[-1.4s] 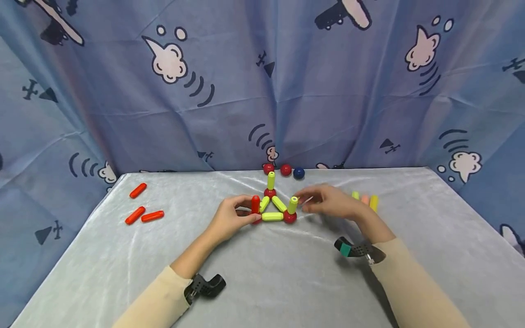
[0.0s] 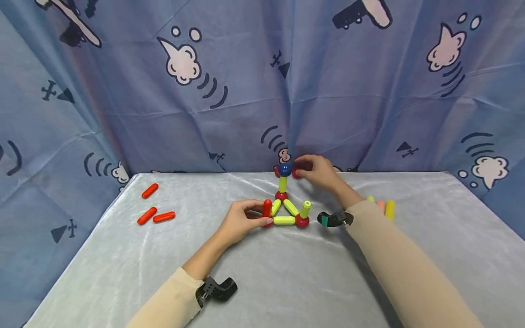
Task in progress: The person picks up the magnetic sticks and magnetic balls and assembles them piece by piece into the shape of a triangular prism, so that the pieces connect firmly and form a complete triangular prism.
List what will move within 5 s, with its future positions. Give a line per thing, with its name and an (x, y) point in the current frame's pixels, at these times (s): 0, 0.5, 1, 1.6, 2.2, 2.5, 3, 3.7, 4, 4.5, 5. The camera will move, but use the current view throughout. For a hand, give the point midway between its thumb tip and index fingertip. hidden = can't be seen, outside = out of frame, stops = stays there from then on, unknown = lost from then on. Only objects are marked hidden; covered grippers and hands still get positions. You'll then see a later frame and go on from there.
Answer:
red magnetic ball: (297, 173) (301, 167) (308, 193) (309, 197) stops
red magnetic ball: (277, 171) (277, 171) (277, 171) (277, 171) (281, 181) (278, 186) (291, 184) (281, 183) (270, 188) (269, 196) (266, 197)
right hand: (304, 166) (309, 167) (318, 192) (302, 166) (297, 180) (293, 185) (300, 184) (291, 183) (282, 187) (280, 193) (359, 188)

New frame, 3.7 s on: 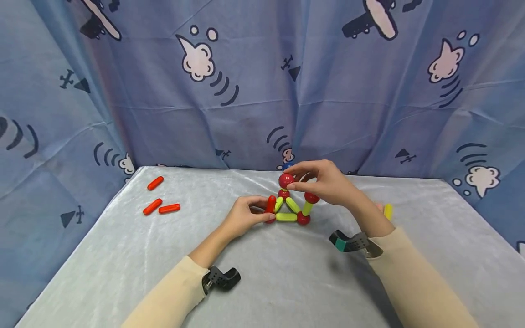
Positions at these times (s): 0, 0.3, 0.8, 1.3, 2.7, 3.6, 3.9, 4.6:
red magnetic ball: (286, 180) (276, 184) (274, 192) stops
long lime green magnetic stick: (373, 203) (373, 203) (373, 203) (373, 203) (290, 202) (288, 208) (290, 212) (289, 207)
left hand: (283, 210) (283, 209) (282, 210) (283, 211) (282, 191) stops
right hand: (296, 181) (287, 184) (285, 190) (359, 190) (297, 202) (296, 207) (335, 179) (303, 215)

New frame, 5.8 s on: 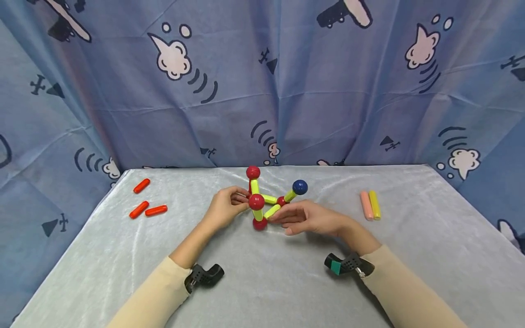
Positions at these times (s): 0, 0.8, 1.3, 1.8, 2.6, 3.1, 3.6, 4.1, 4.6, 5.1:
blue magnetic ball: (299, 187) (302, 188) (299, 184) (298, 184) (298, 184) (298, 184) (298, 184) (298, 185) (299, 185) (288, 202)
red magnetic ball: (256, 201) (254, 196) (252, 190) (254, 191) (254, 191) (254, 191) (254, 191) (255, 192) (259, 194) (249, 185)
red magnetic ball: (253, 172) (258, 170) (266, 166) (266, 165) (266, 165) (266, 165) (266, 165) (266, 166) (265, 165) (279, 172)
long lime green magnetic stick: (255, 187) (258, 183) (263, 186) (264, 184) (264, 184) (264, 184) (264, 184) (264, 180) (264, 180) (268, 187)
long pink magnetic stick: (367, 205) (367, 205) (367, 205) (367, 205) (325, 189) (276, 206) (278, 206) (277, 205) (277, 199) (266, 203)
left hand: (260, 200) (270, 207) (269, 204) (268, 192) (265, 187) (268, 189) (268, 189) (273, 192) (274, 194) (264, 196)
right hand: (288, 223) (296, 199) (299, 198) (366, 191) (325, 185) (279, 206) (314, 171) (291, 200) (290, 197) (290, 215)

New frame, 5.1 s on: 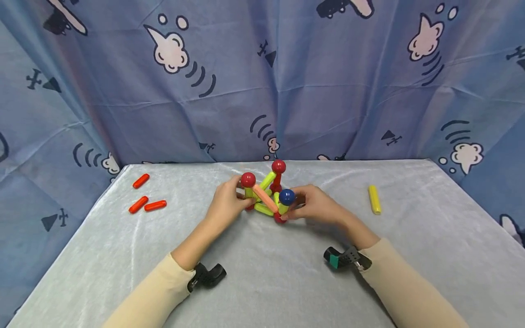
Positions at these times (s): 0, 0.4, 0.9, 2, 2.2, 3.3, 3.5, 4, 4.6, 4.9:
blue magnetic ball: (287, 197) (278, 193) (275, 190) (275, 190) (275, 190) (275, 190) (275, 190) (275, 190) (259, 182) (257, 184)
red magnetic ball: (248, 179) (250, 174) (252, 170) (252, 170) (252, 170) (252, 170) (252, 170) (252, 169) (269, 159) (271, 160)
red magnetic ball: (278, 167) (284, 169) (286, 167) (286, 167) (286, 167) (286, 167) (286, 167) (286, 167) (292, 177) (292, 180)
long lime green magnetic stick: (267, 181) (270, 181) (273, 176) (273, 176) (273, 176) (273, 176) (273, 176) (272, 178) (278, 179) (278, 180)
long pink magnetic stick: (265, 198) (263, 195) (263, 191) hidden hidden hidden hidden (259, 183) (266, 171) (267, 174)
long yellow magnetic stick: (375, 199) (375, 199) (375, 199) (328, 179) (310, 182) (288, 193) (289, 193) (290, 193) (277, 193) (277, 194)
left hand: (263, 191) (264, 193) (264, 175) (287, 193) (286, 193) (285, 193) (285, 193) (284, 210) (272, 199) (273, 191)
right hand: (290, 210) (283, 212) (321, 187) (330, 171) (314, 172) (294, 194) (305, 185) (297, 192) (295, 197) (295, 198)

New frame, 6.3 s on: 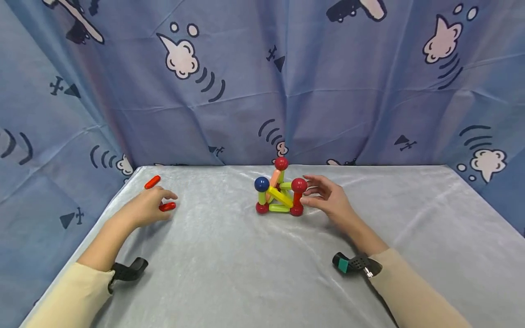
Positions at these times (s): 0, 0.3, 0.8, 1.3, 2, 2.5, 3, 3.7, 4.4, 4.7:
blue magnetic ball: (262, 184) (262, 184) (262, 184) hidden hidden (273, 189) (283, 188) (288, 184) (303, 178) (303, 179)
red magnetic ball: (281, 163) (281, 163) (281, 163) (281, 163) (281, 163) (274, 162) (270, 162) (271, 163) (267, 179) (267, 178)
red magnetic ball: (299, 185) (299, 185) (299, 185) (299, 185) (299, 185) (304, 174) (301, 168) (304, 164) (283, 158) (283, 157)
long lime green magnetic stick: (285, 185) (285, 185) (285, 185) hidden hidden hidden (286, 176) (288, 171) (278, 173) (278, 173)
long pink magnetic stick: (275, 179) (275, 179) (275, 179) hidden hidden (273, 174) (273, 182) (277, 184) (285, 191) (285, 191)
long yellow magnetic stick: (281, 196) (281, 196) (281, 196) (281, 196) (281, 196) (289, 193) hidden hidden (289, 181) (289, 181)
short red magnetic stick: (167, 207) (171, 204) (244, 168) (281, 177) (283, 185) (289, 181) (293, 177) (292, 172) (292, 168) (292, 167)
left hand: (185, 207) (184, 205) (256, 172) (297, 182) (295, 189) (288, 193) (272, 160) (281, 177) (281, 189) (283, 186)
right hand: (310, 189) (311, 182) (306, 184) (308, 185) (305, 185) (314, 174) (303, 177) (296, 185) (308, 178) (307, 178)

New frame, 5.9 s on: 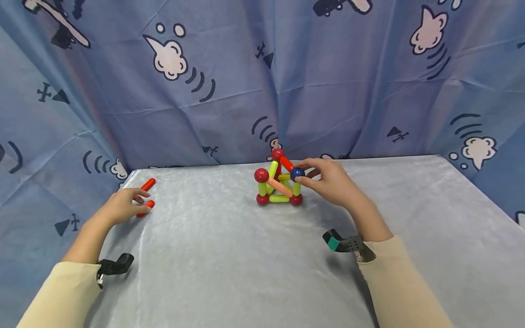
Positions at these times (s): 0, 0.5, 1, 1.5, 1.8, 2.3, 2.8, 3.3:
blue magnetic ball: (298, 174) (298, 174) (298, 174) (298, 174) (298, 174) (298, 174) (298, 173) (297, 161)
red magnetic ball: (261, 175) (261, 175) (261, 175) hidden hidden hidden (262, 173) (296, 188)
red magnetic ball: (277, 154) (277, 154) (277, 154) (277, 154) (277, 154) (277, 154) (277, 154) (264, 171)
short red magnetic stick: (146, 209) (171, 190) (247, 164) (278, 167) (283, 171) (283, 172) (283, 175) (296, 173)
left hand: (161, 204) (184, 191) (260, 165) (291, 170) (294, 175) (295, 176) (284, 175) (304, 190)
right hand: (303, 175) (303, 175) (304, 175) (303, 175) (303, 175) (305, 174) (306, 171) (312, 164)

